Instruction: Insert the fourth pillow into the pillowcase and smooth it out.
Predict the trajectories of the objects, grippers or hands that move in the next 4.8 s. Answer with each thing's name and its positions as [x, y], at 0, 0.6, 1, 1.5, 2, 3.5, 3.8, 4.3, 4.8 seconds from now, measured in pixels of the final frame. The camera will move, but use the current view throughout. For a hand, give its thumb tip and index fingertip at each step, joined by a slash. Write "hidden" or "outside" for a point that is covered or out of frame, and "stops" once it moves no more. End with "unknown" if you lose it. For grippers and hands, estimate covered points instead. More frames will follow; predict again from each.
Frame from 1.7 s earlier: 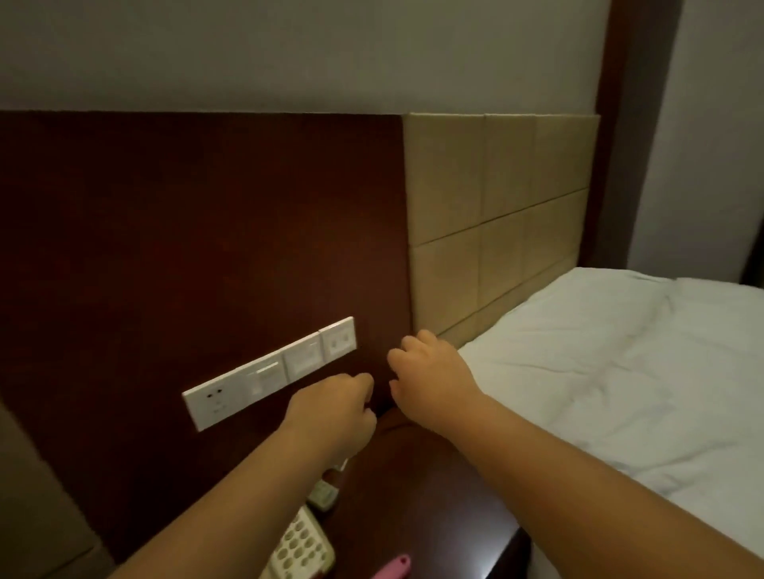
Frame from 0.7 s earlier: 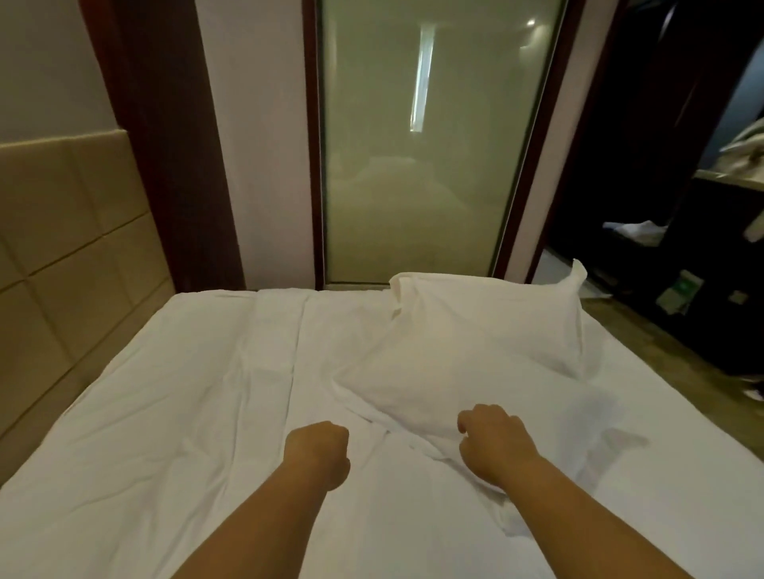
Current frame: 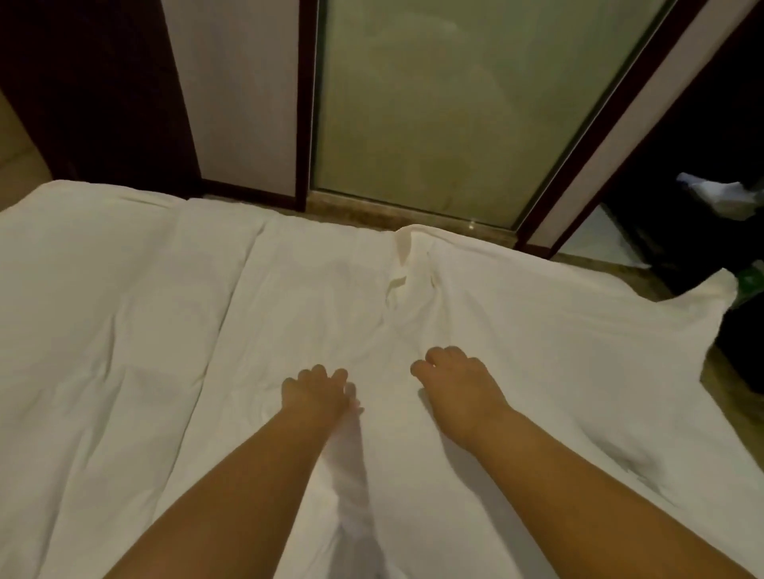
white pillow: [460, 478] [459, 479] [448, 439] outside outside outside hidden outside outside
left hand: [361, 398]/[339, 375] [384, 405]/[370, 396] [355, 407]/[332, 422] unknown
right hand: [439, 391]/[420, 373] [408, 398]/[384, 357] [369, 400]/[382, 387] unknown

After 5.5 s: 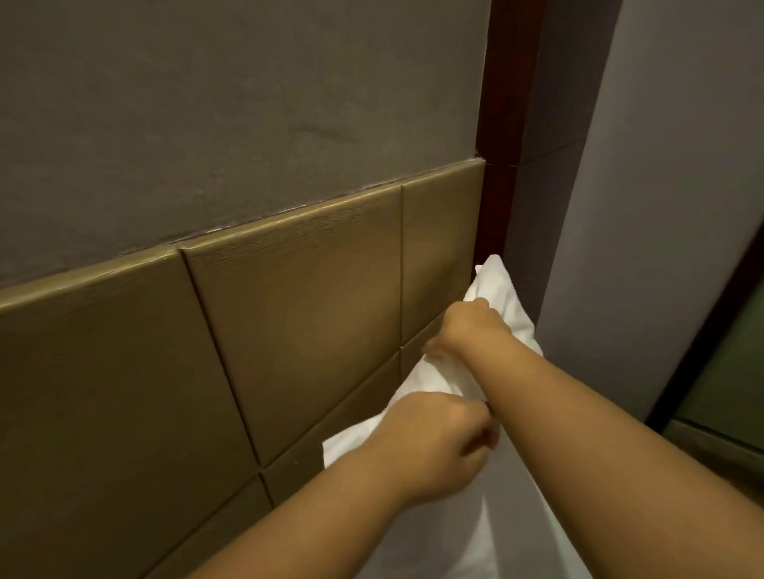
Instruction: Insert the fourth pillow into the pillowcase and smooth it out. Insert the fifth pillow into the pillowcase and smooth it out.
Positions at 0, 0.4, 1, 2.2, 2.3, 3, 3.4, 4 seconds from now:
white pillow: [477, 501] [470, 500] [457, 446] [429, 456] [420, 458] outside stops
left hand: [479, 435]/[490, 434] [452, 408]/[452, 404] [397, 309]/[406, 299] [195, 387]/[210, 361] [144, 431]/[159, 408] unknown
right hand: [426, 342]/[452, 327] [509, 332]/[507, 329] [493, 283]/[489, 268] [320, 352]/[296, 320] [333, 383]/[312, 362] unknown

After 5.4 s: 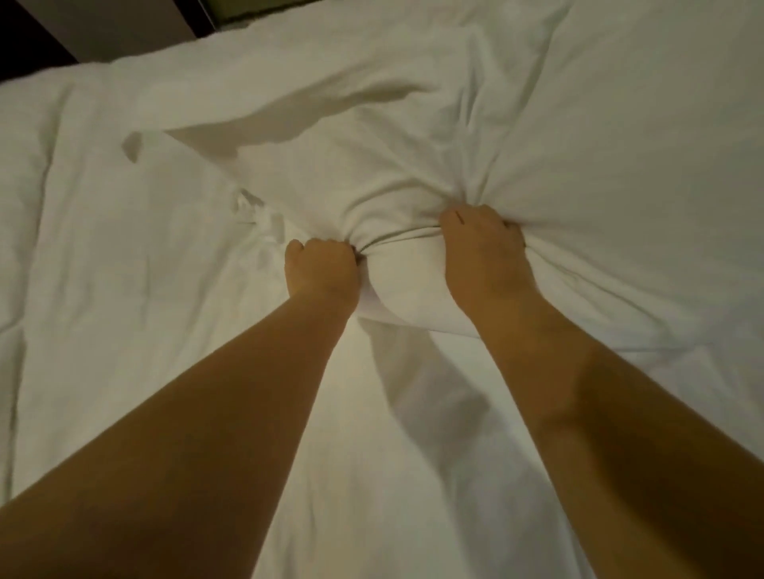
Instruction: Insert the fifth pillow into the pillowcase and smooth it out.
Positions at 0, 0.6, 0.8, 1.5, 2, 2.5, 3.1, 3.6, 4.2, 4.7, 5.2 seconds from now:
white pillow: [501, 179] [531, 412] [531, 412] [531, 412] [531, 412] [531, 412] [415, 443] [147, 496] hidden hidden hidden
left hand: [346, 257]/[346, 264] outside outside outside [27, 526]/[48, 509] [158, 358]/[147, 371] [136, 413]/[161, 459] unknown
right hand: [465, 238]/[448, 219] outside outside outside [95, 348]/[119, 344] [162, 368]/[162, 301] [137, 402]/[214, 363] unknown

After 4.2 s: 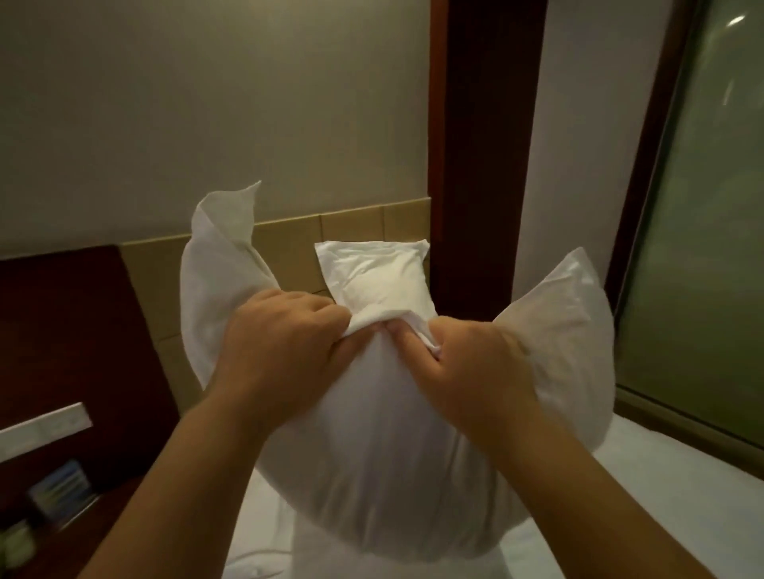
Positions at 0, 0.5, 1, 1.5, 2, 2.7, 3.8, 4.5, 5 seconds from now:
white pillow: [400, 430] [232, 533] [204, 551] [166, 341] [204, 337] [241, 301] [235, 309] [239, 301] [225, 301]
left hand: [371, 323]/[334, 348] [212, 432]/[198, 454] [183, 467]/[172, 465] [154, 267]/[150, 270] [202, 291]/[199, 297] [221, 266]/[224, 273] [267, 276]/[269, 265] [238, 270]/[240, 259] [169, 275]/[167, 273]
right hand: [398, 324]/[443, 368] [256, 494]/[287, 422] [239, 479]/[252, 469] [224, 278]/[230, 280] [259, 280]/[258, 282] [267, 271]/[266, 268] [302, 252]/[304, 254] [245, 254]/[244, 253] [197, 257]/[195, 259]

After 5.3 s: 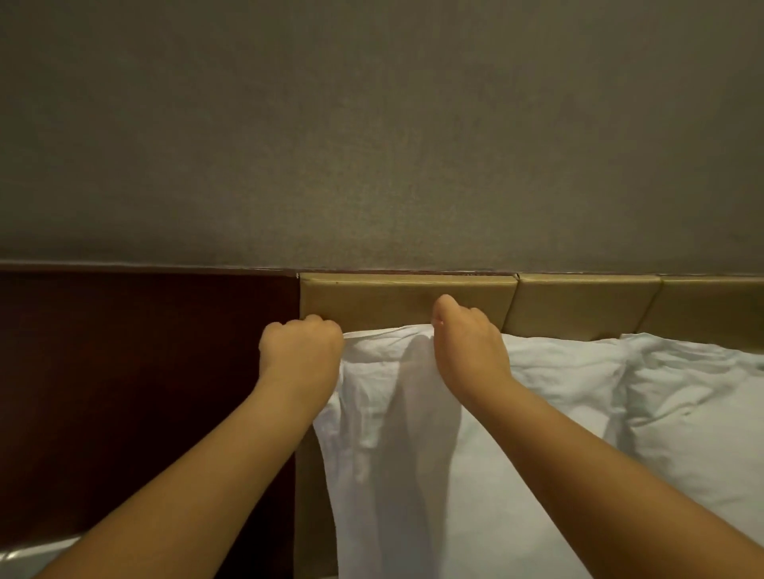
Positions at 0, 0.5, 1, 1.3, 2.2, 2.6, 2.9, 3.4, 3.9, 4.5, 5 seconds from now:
white pillow: [466, 484] [458, 560] [458, 560] [458, 560] outside outside outside outside outside [452, 564] [479, 554]
left hand: [322, 341]/[322, 340] outside outside outside outside outside outside outside outside outside outside
right hand: [452, 323]/[442, 323] outside outside outside outside outside outside outside outside outside outside

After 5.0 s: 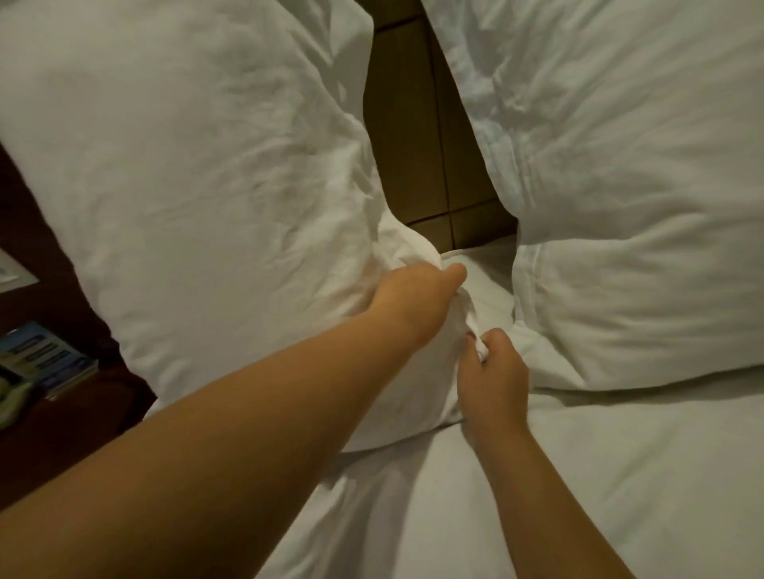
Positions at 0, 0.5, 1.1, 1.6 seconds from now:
white pillow: [221, 197] [243, 198] stops
left hand: [440, 293]/[452, 276] [403, 224]/[398, 201] outside outside
right hand: [471, 336]/[475, 362] [407, 254]/[416, 270] outside outside

